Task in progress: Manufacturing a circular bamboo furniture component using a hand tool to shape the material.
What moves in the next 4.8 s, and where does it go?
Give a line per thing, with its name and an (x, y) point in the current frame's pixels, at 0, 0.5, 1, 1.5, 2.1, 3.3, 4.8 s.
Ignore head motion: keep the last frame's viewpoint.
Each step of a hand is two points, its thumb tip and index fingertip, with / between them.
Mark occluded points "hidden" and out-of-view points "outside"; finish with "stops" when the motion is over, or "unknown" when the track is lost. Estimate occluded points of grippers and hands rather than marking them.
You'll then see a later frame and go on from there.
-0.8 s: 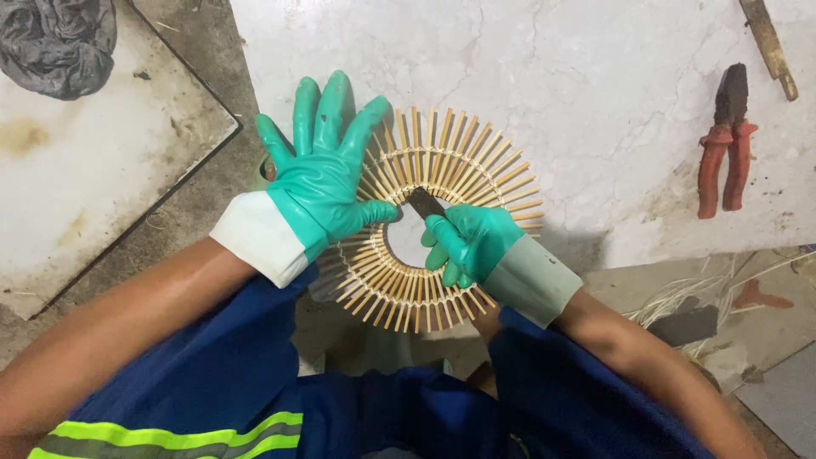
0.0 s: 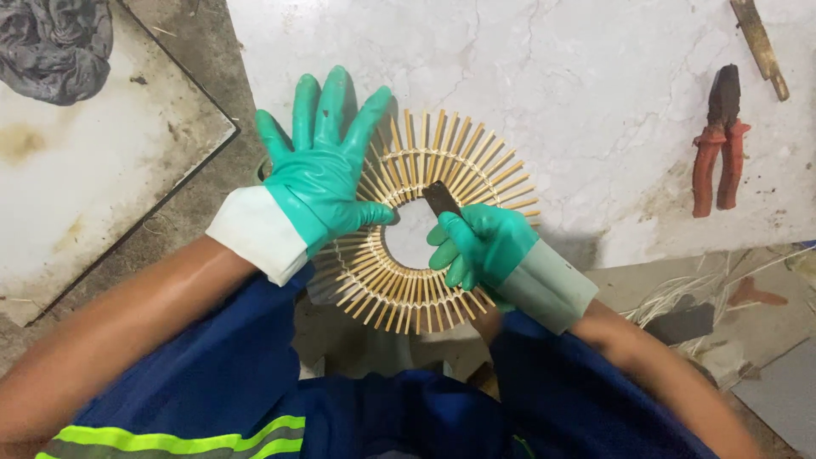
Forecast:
dark flat metal blade: (444, 204) (438, 206) (437, 205) (432, 206) (436, 207) (435, 201) (427, 203)

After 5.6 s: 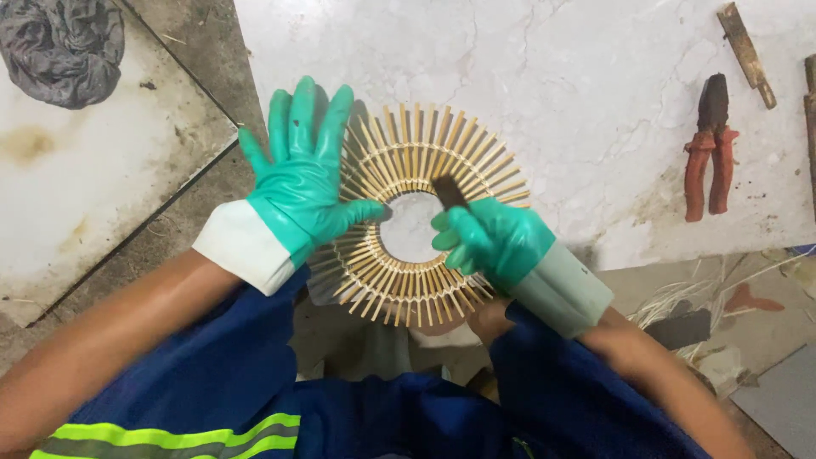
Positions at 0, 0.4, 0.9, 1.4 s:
dark flat metal blade: (451, 196) (424, 220) (438, 204) (419, 223)
left hand: (387, 222)/(348, 94) (384, 218)/(342, 90) (380, 212)/(339, 89) (380, 206)/(341, 80)
right hand: (456, 217)/(442, 228) (438, 251)/(431, 248) (442, 221)/(453, 226) (432, 258)/(421, 245)

